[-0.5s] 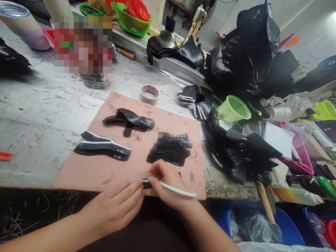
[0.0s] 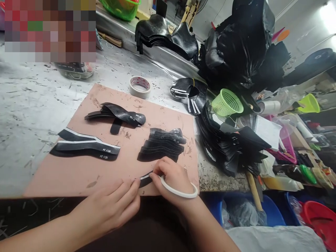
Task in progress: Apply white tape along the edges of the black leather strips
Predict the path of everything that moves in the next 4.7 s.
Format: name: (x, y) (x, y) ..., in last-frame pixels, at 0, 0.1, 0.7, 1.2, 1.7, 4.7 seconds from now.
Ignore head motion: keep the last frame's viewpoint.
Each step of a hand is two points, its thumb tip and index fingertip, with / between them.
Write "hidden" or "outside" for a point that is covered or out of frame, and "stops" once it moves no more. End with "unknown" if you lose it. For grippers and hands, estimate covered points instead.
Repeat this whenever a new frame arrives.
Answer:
black leather strip: (146, 180) (147, 181) (155, 175) (160, 180) (160, 180) (83, 145)
thin white tape roll: (179, 188) (178, 187) (186, 185) (187, 199) (175, 192) hidden
left hand: (127, 198)/(137, 196) (129, 197)/(138, 195) (147, 192)/(150, 186) (153, 196)/(154, 190) (159, 189)/(157, 188) (1, 37)/(43, 43)
right hand: (153, 174)/(155, 178) (153, 173)/(154, 178) (162, 171)/(162, 171) (165, 172)/(165, 181) (167, 179)/(161, 175) (163, 142)/(166, 135)

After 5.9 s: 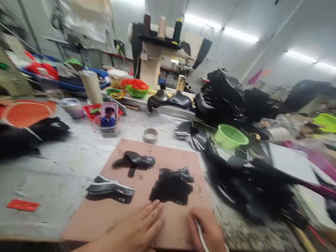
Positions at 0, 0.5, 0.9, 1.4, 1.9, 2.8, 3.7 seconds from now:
black leather strip: hidden (170, 228) (156, 232) (164, 230) (169, 230) (171, 226) (172, 225)
thin white tape roll: (206, 239) outside (187, 249) outside outside outside outside
left hand: (156, 246)/(165, 221) outside/(161, 242) outside/(153, 250) outside/(156, 250) (154, 250)/(164, 245) (165, 245)/(173, 242) (178, 247)/(183, 247)
right hand: (195, 218)/(191, 215) (193, 220)/(185, 218) (161, 226)/(157, 219) (170, 231)/(169, 232) (177, 228)/(175, 227) (188, 229)/(186, 230) (202, 225)/(200, 230)

